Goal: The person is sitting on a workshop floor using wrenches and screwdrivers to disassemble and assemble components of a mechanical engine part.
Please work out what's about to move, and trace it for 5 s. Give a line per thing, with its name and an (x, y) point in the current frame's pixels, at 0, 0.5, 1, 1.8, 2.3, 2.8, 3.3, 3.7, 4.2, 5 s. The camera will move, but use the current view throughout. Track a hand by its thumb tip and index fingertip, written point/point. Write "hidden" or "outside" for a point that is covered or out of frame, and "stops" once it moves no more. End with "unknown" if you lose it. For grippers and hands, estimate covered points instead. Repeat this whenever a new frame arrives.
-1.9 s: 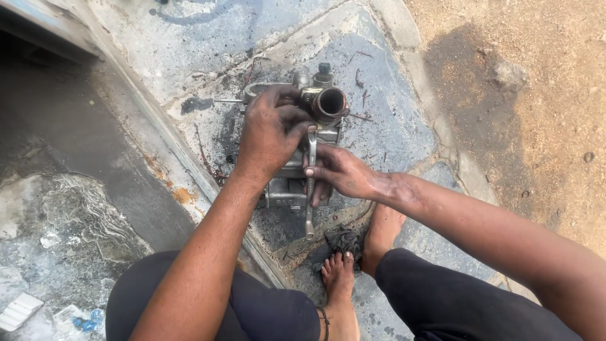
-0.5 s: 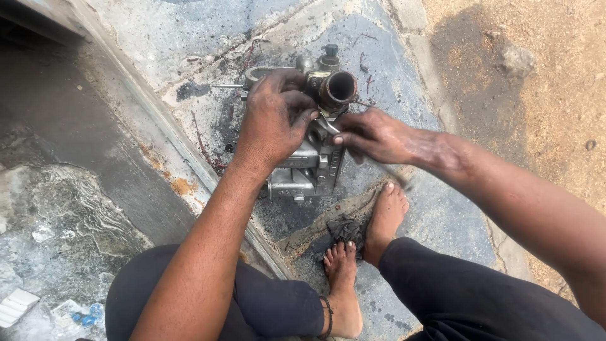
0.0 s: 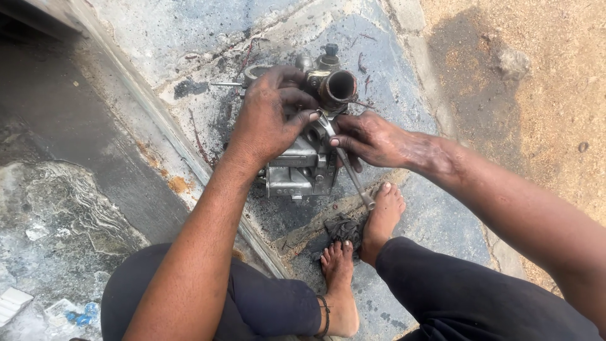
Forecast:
silver ring spanner: (344, 159) (321, 169) (351, 159) (366, 141) (329, 168) (351, 156) (337, 165) (310, 174) (366, 145) (386, 166)
left hand: (319, 121)/(310, 111) (314, 115)/(310, 111) (314, 118)/(313, 111) (311, 116)/(307, 107) (314, 118)/(311, 114) (312, 112)/(308, 105) (313, 118)/(307, 109) (313, 113)/(303, 104) (305, 119)/(308, 113) (308, 123)/(301, 104)
right hand: (333, 144)/(335, 147) (320, 143)/(313, 152) (339, 150)/(340, 147) (349, 144)/(349, 149) (326, 159)/(322, 157) (340, 152)/(330, 152) (333, 162)/(333, 155) (313, 165)/(312, 160) (363, 148)/(358, 145) (375, 168)/(372, 164)

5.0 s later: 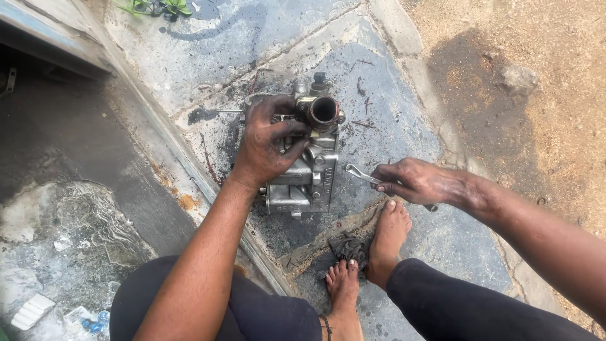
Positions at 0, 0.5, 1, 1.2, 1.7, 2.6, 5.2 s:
left hand: (313, 151)/(305, 134) (316, 151)/(309, 135) (316, 148)/(304, 128) (314, 148)/(309, 135) (313, 143)/(309, 133) (318, 153)/(303, 120) unknown
right hand: (380, 190)/(378, 185) (379, 193)/(375, 187) (379, 194)/(375, 188) (379, 193)/(377, 189) (377, 194)/(373, 189) (378, 196)/(380, 194) (362, 161)/(351, 156)

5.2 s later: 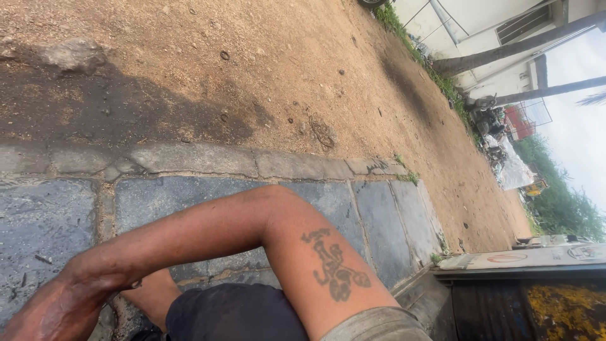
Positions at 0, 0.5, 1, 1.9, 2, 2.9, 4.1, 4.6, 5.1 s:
right hand: (11, 321)/outside (67, 283)/(55, 290) outside outside outside outside outside outside outside

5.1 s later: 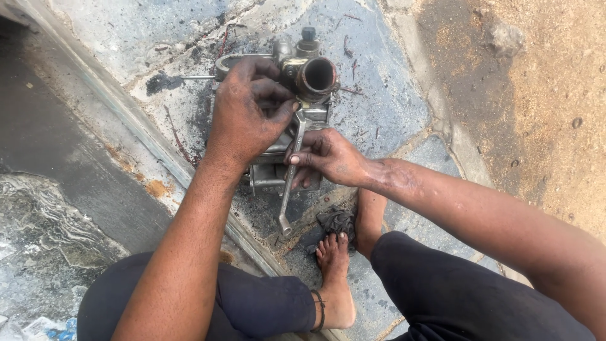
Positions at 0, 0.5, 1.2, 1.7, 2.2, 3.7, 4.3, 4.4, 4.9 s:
silver ring spanner: (292, 171) (280, 166) (321, 161) (296, 167) (305, 164) (299, 160) (340, 162) (330, 164) (294, 151)
left hand: (295, 106)/(287, 98) (293, 102)/(284, 94) (293, 103)/(288, 94) (297, 106)/(290, 95) (296, 103)/(289, 93) (316, 111)/(309, 98) (317, 112)/(311, 98) (317, 113)/(312, 99) (317, 105)/(308, 92)
right hand: (294, 157)/(289, 159) (284, 154)/(277, 155) (317, 164)/(317, 160) (299, 164)/(292, 161) (308, 166)/(298, 161) (310, 172)/(303, 157) (335, 164)/(331, 150) (325, 168)/(326, 154) (302, 163)/(292, 147)

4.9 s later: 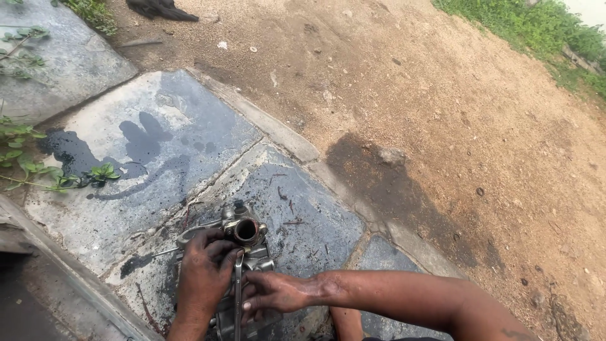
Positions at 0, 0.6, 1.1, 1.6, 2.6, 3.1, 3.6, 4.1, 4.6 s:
silver ring spanner: (239, 298) (278, 285) (273, 291) (261, 294) (275, 299) (277, 289) (292, 273) (258, 306) (292, 269)
right hand: (247, 306)/(237, 296) (272, 285)/(274, 283) (271, 301)/(282, 288) (265, 304)/(261, 293) (272, 304)/(266, 288) (273, 293)/(264, 289) (279, 281)/(281, 279) (258, 302)/(254, 300) (280, 276)/(276, 271)

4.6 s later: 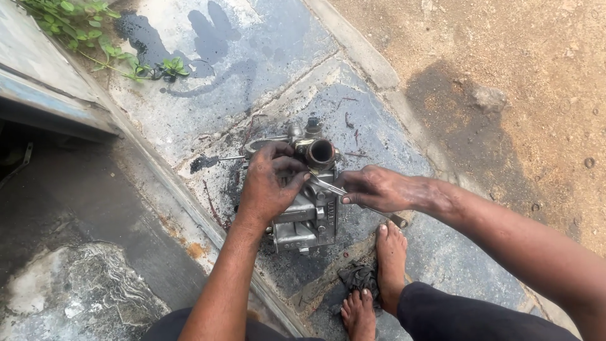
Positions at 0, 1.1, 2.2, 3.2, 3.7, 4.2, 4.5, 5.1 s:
silver ring spanner: (358, 200) (353, 203) (354, 197) (329, 208) (353, 198) (315, 226) (312, 224) (349, 202)
left hand: (306, 176)/(300, 171) (304, 176)/(292, 154) (306, 179)/(296, 167) (299, 172)/(293, 168) (304, 179)/(297, 172) (300, 177)/(294, 170) (301, 175)/(294, 170) (305, 181)/(298, 173)
right hand: (345, 203)/(340, 197) (341, 207)/(336, 198) (340, 204)/(342, 200) (326, 215)/(317, 210) (342, 206)/(334, 197) (316, 232)/(307, 207) (315, 229)/(305, 212) (339, 208)/(333, 201)

